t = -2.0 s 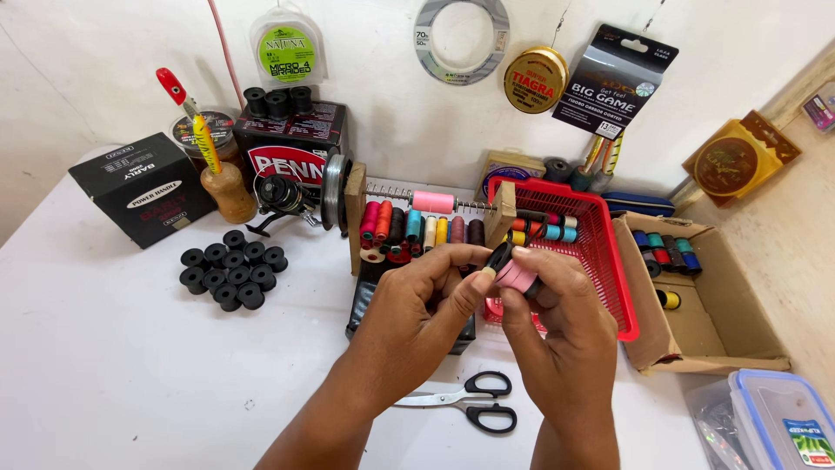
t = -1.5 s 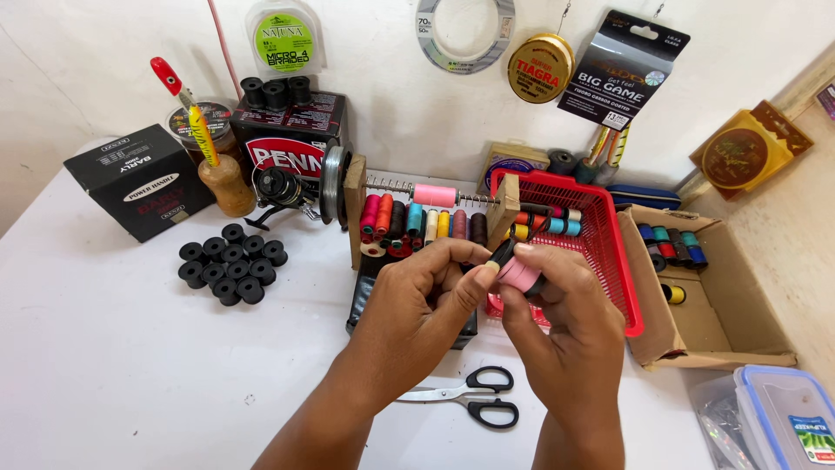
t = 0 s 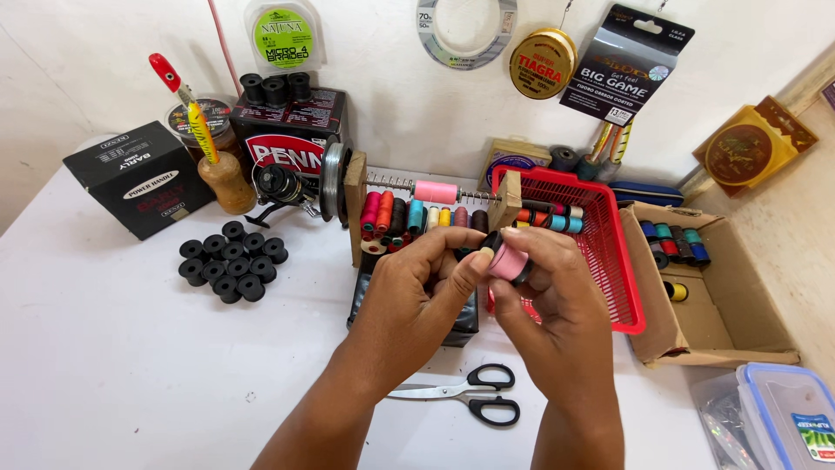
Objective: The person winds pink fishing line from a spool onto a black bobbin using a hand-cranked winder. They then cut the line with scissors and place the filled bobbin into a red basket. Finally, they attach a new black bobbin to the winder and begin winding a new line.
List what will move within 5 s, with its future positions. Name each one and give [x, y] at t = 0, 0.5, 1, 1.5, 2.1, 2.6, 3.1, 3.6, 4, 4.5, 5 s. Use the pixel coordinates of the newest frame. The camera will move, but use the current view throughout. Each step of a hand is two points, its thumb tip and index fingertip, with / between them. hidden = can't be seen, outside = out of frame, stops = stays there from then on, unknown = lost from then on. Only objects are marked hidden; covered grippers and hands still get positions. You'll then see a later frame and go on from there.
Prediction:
black bobbin wound with pink line: [508, 261] [510, 260] [507, 261] [504, 261] [512, 257] [549, 237] [566, 232] [563, 237] [572, 237] [555, 264] [520, 342]
left hand: [484, 258]/[488, 246] [483, 259]/[484, 257] [480, 259]/[481, 260] [481, 255]/[485, 271] [477, 263]/[479, 267] [478, 287]/[478, 300] [475, 295]/[478, 305] [485, 303]/[481, 300] [473, 294]/[473, 294] [481, 285]/[482, 296] [454, 260]/[460, 266]
right hand: [497, 284]/[509, 236] [503, 283]/[521, 241] [498, 283]/[510, 244] [505, 281]/[501, 251] [499, 283]/[539, 249] [545, 261]/[582, 229] [577, 248]/[590, 226] [583, 247]/[582, 230] [597, 248]/[591, 232] [592, 274]/[564, 254] [552, 348]/[527, 306]

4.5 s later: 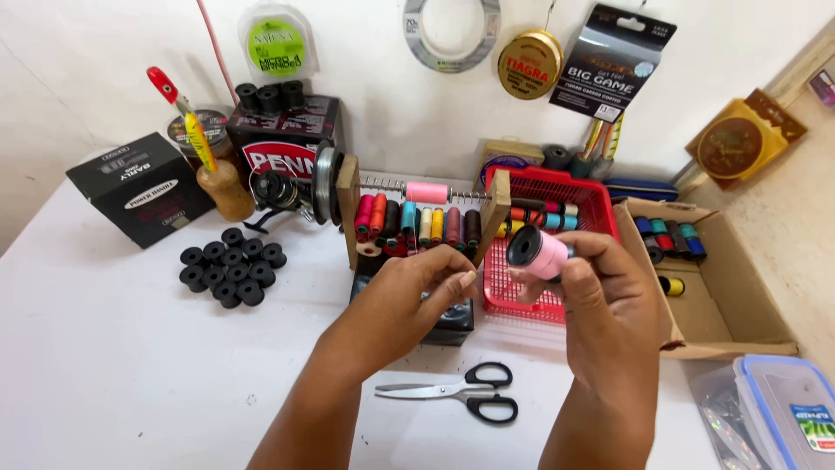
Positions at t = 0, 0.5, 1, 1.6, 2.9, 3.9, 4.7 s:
black bobbin wound with pink line: [540, 253] [507, 330] [471, 300] [526, 247] [574, 219] [508, 264] [477, 267]
left hand: [469, 276]/[471, 287] [442, 252]/[450, 258] [410, 237]/[409, 220] [434, 293]/[434, 296] [430, 265]/[432, 271] [431, 250]/[433, 255] [405, 250]/[408, 248]
right hand: [574, 262]/[550, 243] [538, 335]/[515, 296] [475, 323]/[476, 293] [523, 277]/[548, 248] [570, 250]/[601, 205] [542, 278]/[514, 246] [487, 296]/[479, 260]

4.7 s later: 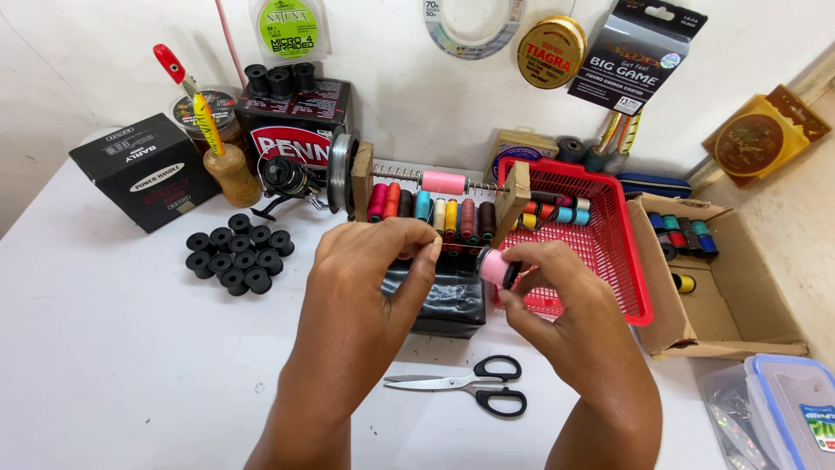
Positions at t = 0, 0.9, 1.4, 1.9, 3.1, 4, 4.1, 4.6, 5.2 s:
black bobbin wound with pink line: [498, 268] [564, 231] [552, 252] [512, 295] [520, 266] [558, 238] [559, 237] [578, 229] [589, 221]
left hand: [432, 249]/[434, 247] [450, 283]/[443, 285] [454, 277]/[453, 278] [452, 260]/[454, 261] [437, 273]/[442, 270] [443, 294]/[445, 292] [445, 296]/[446, 291] [450, 284]/[449, 287] [458, 277]/[455, 281]
right hand: [509, 298]/[501, 261] [561, 263]/[591, 229] [569, 275]/[569, 241] [539, 320]/[525, 273] [534, 295]/[532, 260] [569, 269]/[581, 235] [569, 268]/[583, 235] [579, 264]/[607, 228] [592, 254]/[614, 224]

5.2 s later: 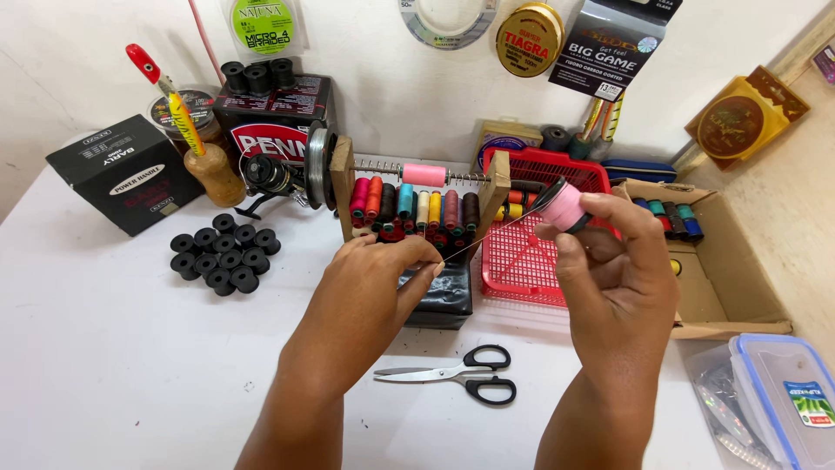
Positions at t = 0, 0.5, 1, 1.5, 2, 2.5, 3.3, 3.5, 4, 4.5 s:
black bobbin wound with pink line: [562, 206] [550, 212] [513, 241] [472, 296] [473, 278] [513, 244] [532, 227] [526, 227] [528, 230] [506, 248]
left hand: [437, 268]/[435, 271] [436, 263]/[439, 266] [436, 254]/[434, 260] [423, 232]/[425, 234] [411, 224]/[419, 222] [434, 279]/[434, 280] [436, 292]/[441, 291] [440, 287]/[444, 290] [440, 269]/[440, 275] [441, 247]/[446, 254]
right hand: [567, 239]/[586, 208] [556, 239]/[573, 203] [540, 253]/[528, 222] [499, 313]/[478, 274] [486, 306]/[476, 269] [526, 274]/[522, 235] [541, 257]/[553, 219] [533, 256]/[550, 217] [547, 250]/[549, 220] [534, 264]/[522, 236]

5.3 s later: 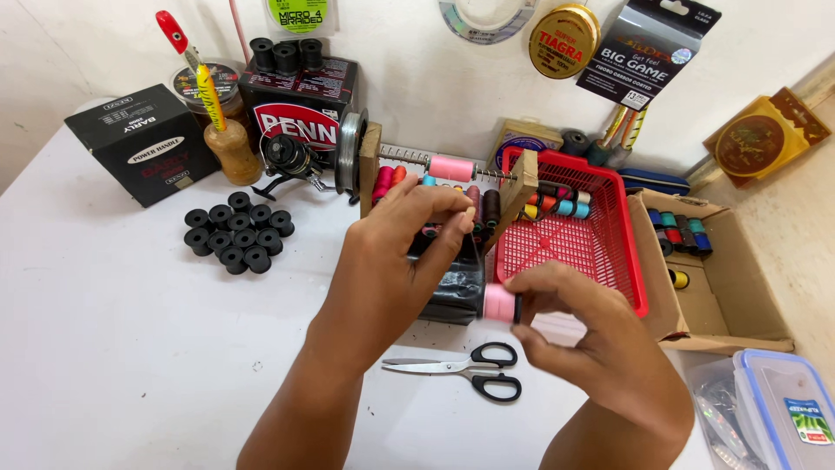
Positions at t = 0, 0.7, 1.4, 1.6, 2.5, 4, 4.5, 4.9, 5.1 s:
black bobbin wound with pink line: [501, 303] [559, 235] [581, 224] [582, 224] [557, 249] [566, 235] [579, 226] [576, 228] [570, 227]
left hand: [461, 219]/[465, 210] [475, 279]/[479, 275] [475, 277]/[473, 282] [478, 276]/[479, 279] [490, 256]/[491, 260] [468, 279]/[471, 280] [477, 282]/[473, 286] [479, 274]/[475, 279] [479, 271]/[477, 277]
right hand: [513, 331]/[506, 292] [564, 266]/[581, 232] [584, 258]/[609, 222] [585, 258]/[612, 220] [586, 263]/[574, 236] [570, 265]/[589, 229] [575, 260]/[605, 223] [584, 254]/[602, 218] [584, 246]/[593, 220]

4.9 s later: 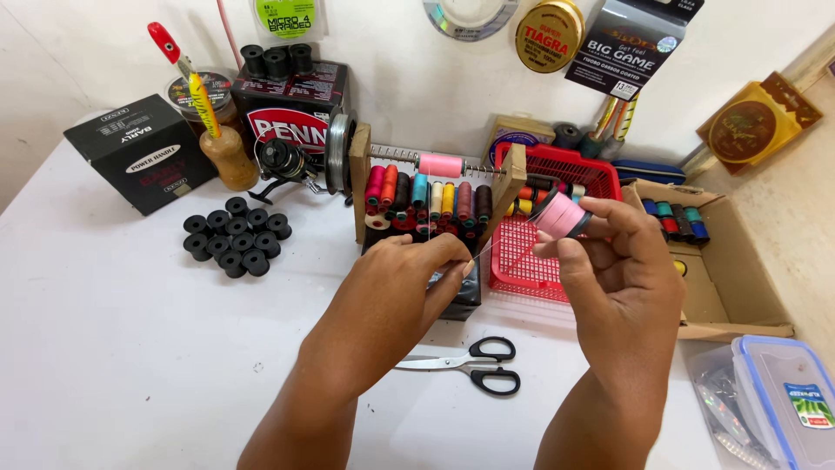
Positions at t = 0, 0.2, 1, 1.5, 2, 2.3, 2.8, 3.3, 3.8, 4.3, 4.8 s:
black bobbin wound with pink line: [560, 217] [553, 216] [537, 234] [501, 297] [498, 262] [516, 246] [535, 229] [543, 219] [551, 216] [551, 219] [537, 227]
left hand: [466, 266]/[463, 272] [467, 263]/[466, 269] [467, 238]/[466, 246] [454, 220]/[455, 229] [451, 234]/[459, 230] [452, 255]/[459, 249] [458, 261]/[463, 267] [464, 265]/[467, 267] [466, 267]/[467, 269] [468, 265]/[468, 268] [466, 252]/[466, 260]
right hand: [569, 242]/[584, 206] [568, 235]/[576, 208] [568, 244]/[551, 224] [525, 319]/[509, 271] [513, 291]/[506, 255] [530, 275]/[528, 244] [542, 260]/[560, 223] [552, 250]/[564, 219] [551, 247]/[576, 207] [566, 237]/[571, 213] [559, 237]/[548, 223]

